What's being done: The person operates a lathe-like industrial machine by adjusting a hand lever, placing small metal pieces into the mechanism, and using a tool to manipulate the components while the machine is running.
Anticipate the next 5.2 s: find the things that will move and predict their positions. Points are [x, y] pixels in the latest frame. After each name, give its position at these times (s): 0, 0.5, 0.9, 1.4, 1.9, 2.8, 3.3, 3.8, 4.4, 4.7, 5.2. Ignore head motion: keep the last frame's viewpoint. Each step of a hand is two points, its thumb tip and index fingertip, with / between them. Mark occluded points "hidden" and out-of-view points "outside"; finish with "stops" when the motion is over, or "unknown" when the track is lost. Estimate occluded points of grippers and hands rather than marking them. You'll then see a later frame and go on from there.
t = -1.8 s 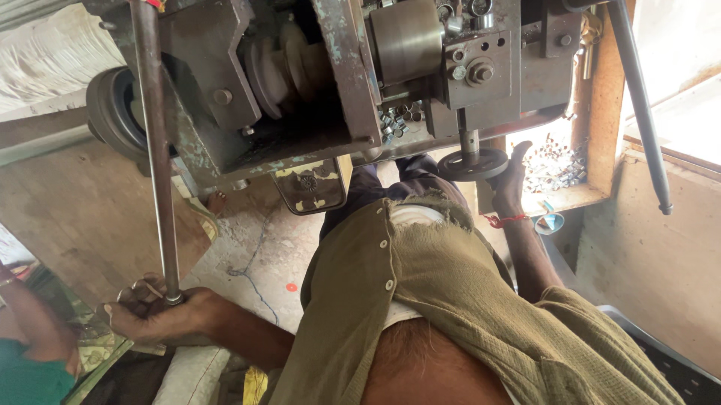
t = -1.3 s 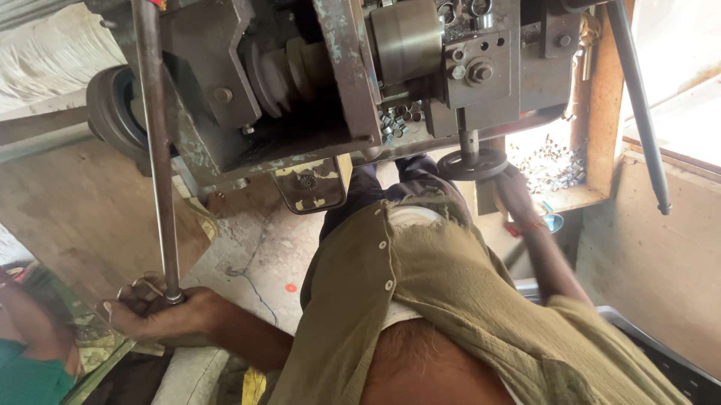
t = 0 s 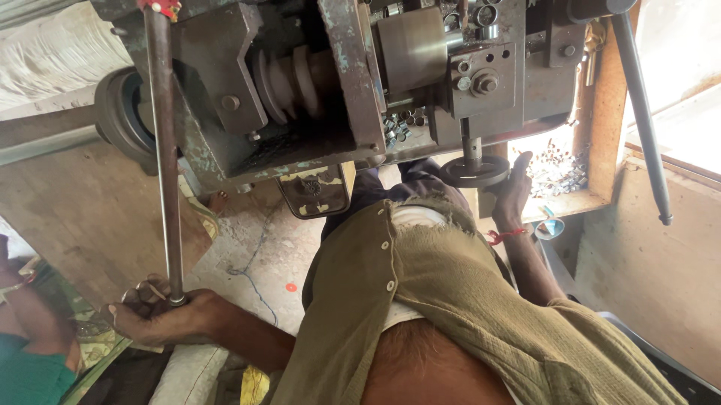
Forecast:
left hand: [115, 311]/[118, 299] [119, 311]/[107, 299] [126, 316]/[115, 294] [140, 323]/[130, 298] [139, 319]/[123, 309] [128, 322]/[120, 297] [118, 315]/[128, 300] [157, 311]/[136, 303] [115, 315]/[123, 301] stops
right hand: [535, 157]/[489, 161] [536, 149]/[488, 158] [443, 179]/[438, 175] [452, 171]/[454, 172] [488, 174]/[482, 160] [536, 152]/[488, 161] [443, 181]/[443, 169] [468, 175]/[459, 171] [451, 186]/[448, 174] [526, 158]/[491, 168] [531, 154]/[489, 159]

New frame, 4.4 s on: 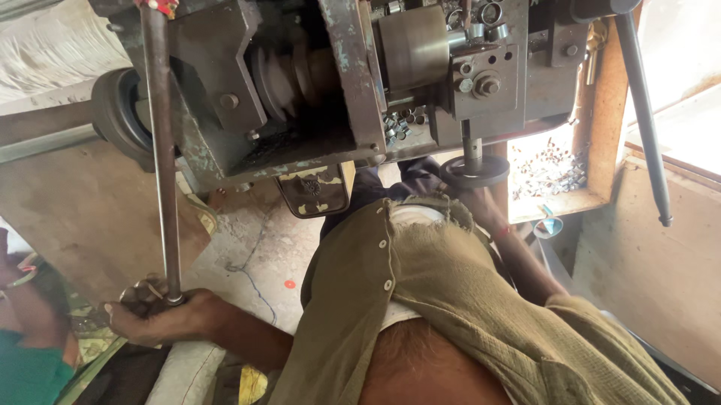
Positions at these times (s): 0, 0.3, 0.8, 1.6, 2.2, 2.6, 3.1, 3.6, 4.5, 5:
right hand: [449, 183]/[446, 171] [524, 156]/[489, 166] [530, 151]/[488, 156] [466, 184]/[457, 186] [480, 191]/[472, 182] [477, 168]/[463, 172] [530, 154]/[485, 158] [434, 184]/[436, 170] [458, 185]/[454, 173] [512, 162]/[484, 165]

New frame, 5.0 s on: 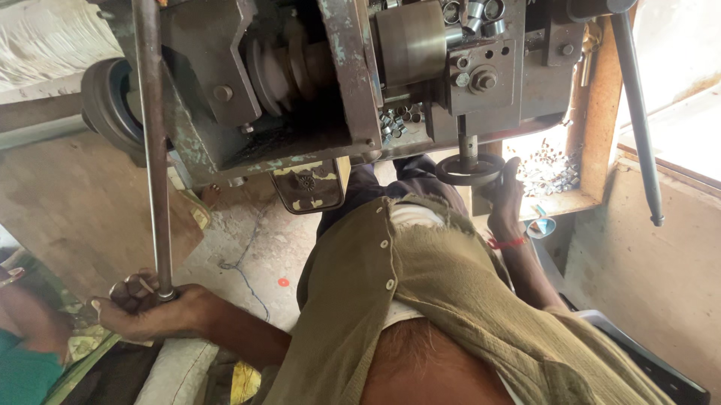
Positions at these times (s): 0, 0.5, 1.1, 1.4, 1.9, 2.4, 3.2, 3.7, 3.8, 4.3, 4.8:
left hand: [99, 308]/[113, 293] [101, 305]/[112, 292] [102, 305]/[105, 292] [124, 308]/[112, 296] [100, 306]/[107, 292] [102, 302]/[112, 289] [106, 296]/[106, 286] [106, 304]/[102, 287] [117, 307]/[117, 288] [99, 305]/[104, 292] [98, 301]/[108, 290]
right hand: [510, 163]/[483, 166] [532, 152]/[483, 157] [478, 167]/[472, 166] [448, 174]/[440, 167] [477, 188]/[469, 182] [526, 153]/[486, 160] [482, 165]/[461, 170] [440, 199]/[435, 186] [445, 170]/[443, 164] [483, 179]/[481, 172] [528, 152]/[482, 156]

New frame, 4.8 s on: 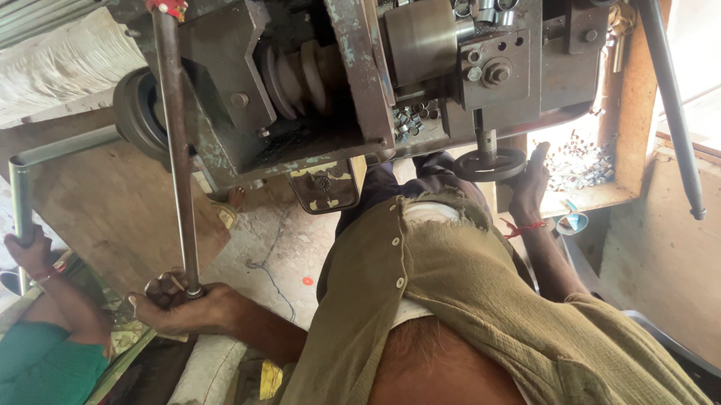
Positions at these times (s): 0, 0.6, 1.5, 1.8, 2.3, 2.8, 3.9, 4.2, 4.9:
right hand: [552, 147]/[503, 152] [543, 150]/[507, 159] [474, 165]/[479, 159] [506, 172]/[507, 167] [551, 148]/[504, 155] [552, 140]/[502, 152] [476, 176]/[480, 161] [484, 168]/[482, 153] [558, 145]/[508, 152]

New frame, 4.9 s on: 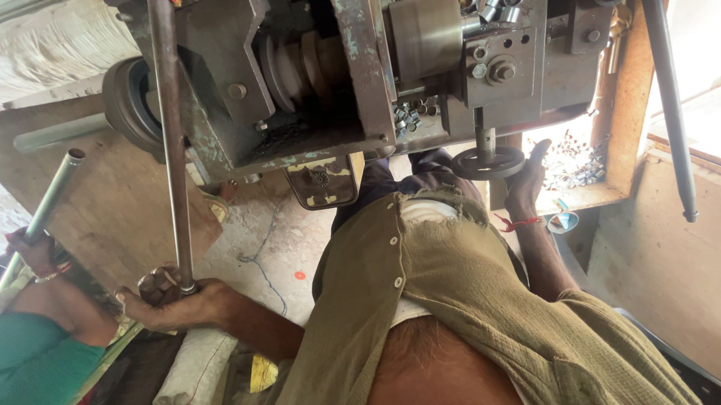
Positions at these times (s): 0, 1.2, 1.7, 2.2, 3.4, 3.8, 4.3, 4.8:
left hand: [126, 302]/[130, 284] [158, 307]/[138, 292] [120, 300]/[130, 285] [121, 302]/[127, 285] [129, 298]/[129, 282] [125, 303]/[122, 287] stops
right hand: [552, 144]/[502, 150] [484, 168]/[479, 160] [490, 166]/[484, 154] [547, 149]/[500, 156] [459, 183]/[448, 180] [445, 174]/[442, 164] [465, 191]/[474, 166] [551, 148]/[501, 154]

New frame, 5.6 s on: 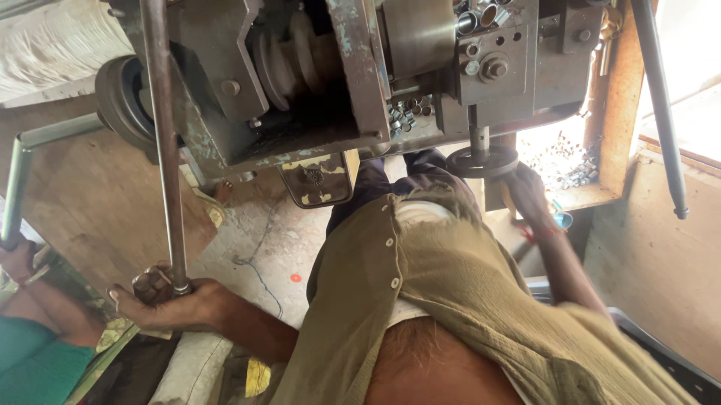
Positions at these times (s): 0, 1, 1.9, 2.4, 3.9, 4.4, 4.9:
right hand: [497, 174]/[488, 169] [452, 176]/[450, 162] [539, 142]/[496, 149] [491, 164]/[486, 154] [545, 146]/[494, 153] [536, 143]/[492, 150] [487, 166]/[476, 163]

